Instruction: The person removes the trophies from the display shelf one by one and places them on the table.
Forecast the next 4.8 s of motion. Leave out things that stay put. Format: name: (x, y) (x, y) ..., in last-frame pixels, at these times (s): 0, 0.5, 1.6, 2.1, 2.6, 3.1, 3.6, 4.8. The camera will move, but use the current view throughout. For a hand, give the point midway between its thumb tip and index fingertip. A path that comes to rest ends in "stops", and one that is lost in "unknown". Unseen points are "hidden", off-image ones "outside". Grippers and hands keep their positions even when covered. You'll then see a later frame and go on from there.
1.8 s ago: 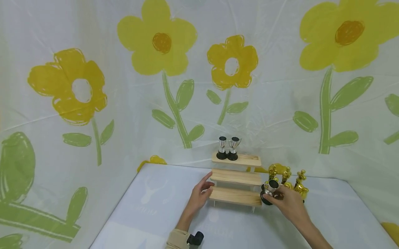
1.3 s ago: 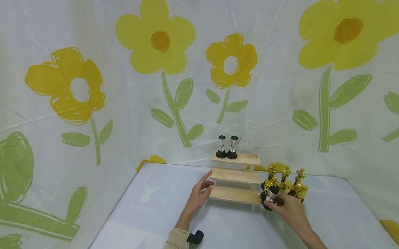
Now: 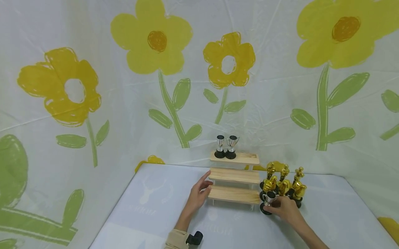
right hand: (266, 209) (266, 209) (273, 218) (278, 219) (273, 196) (256, 171) (241, 157) (231, 153)

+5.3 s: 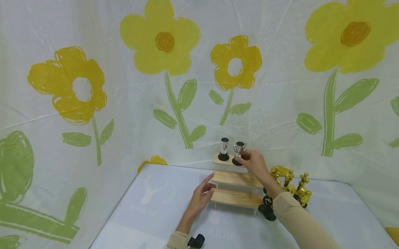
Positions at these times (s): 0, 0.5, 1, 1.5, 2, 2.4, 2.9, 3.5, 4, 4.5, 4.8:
small silver trophy cup with black base: (239, 154) (241, 158) (245, 165) (253, 182) (269, 205) (285, 211) (292, 216) (287, 212) stops
right hand: (236, 158) (238, 163) (241, 169) (250, 186) (265, 210) (281, 217) (289, 220) (283, 217) (282, 218) (285, 221) (288, 227)

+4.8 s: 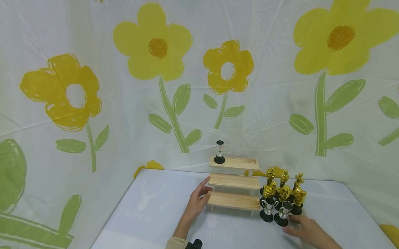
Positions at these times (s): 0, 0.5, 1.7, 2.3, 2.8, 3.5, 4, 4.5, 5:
small silver trophy cup with black base: (219, 152) (219, 152) (219, 152) (220, 152) (219, 152) (219, 152) (220, 154) (223, 160) (233, 175)
right hand: (285, 227) (286, 241) (232, 164) (217, 154) (216, 156) (216, 156) (217, 159) (220, 165) (229, 180)

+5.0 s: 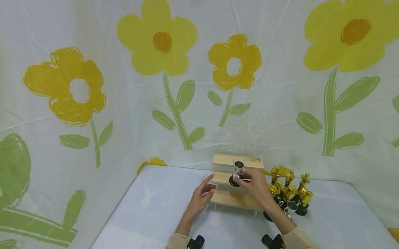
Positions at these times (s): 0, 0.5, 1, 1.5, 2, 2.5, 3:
small silver trophy cup with black base: (237, 174) (248, 197) (272, 219) (298, 227) (309, 220) (304, 217) (304, 215)
right hand: (233, 179) (246, 202) (268, 224) (294, 234) (306, 225) (301, 223) (299, 221)

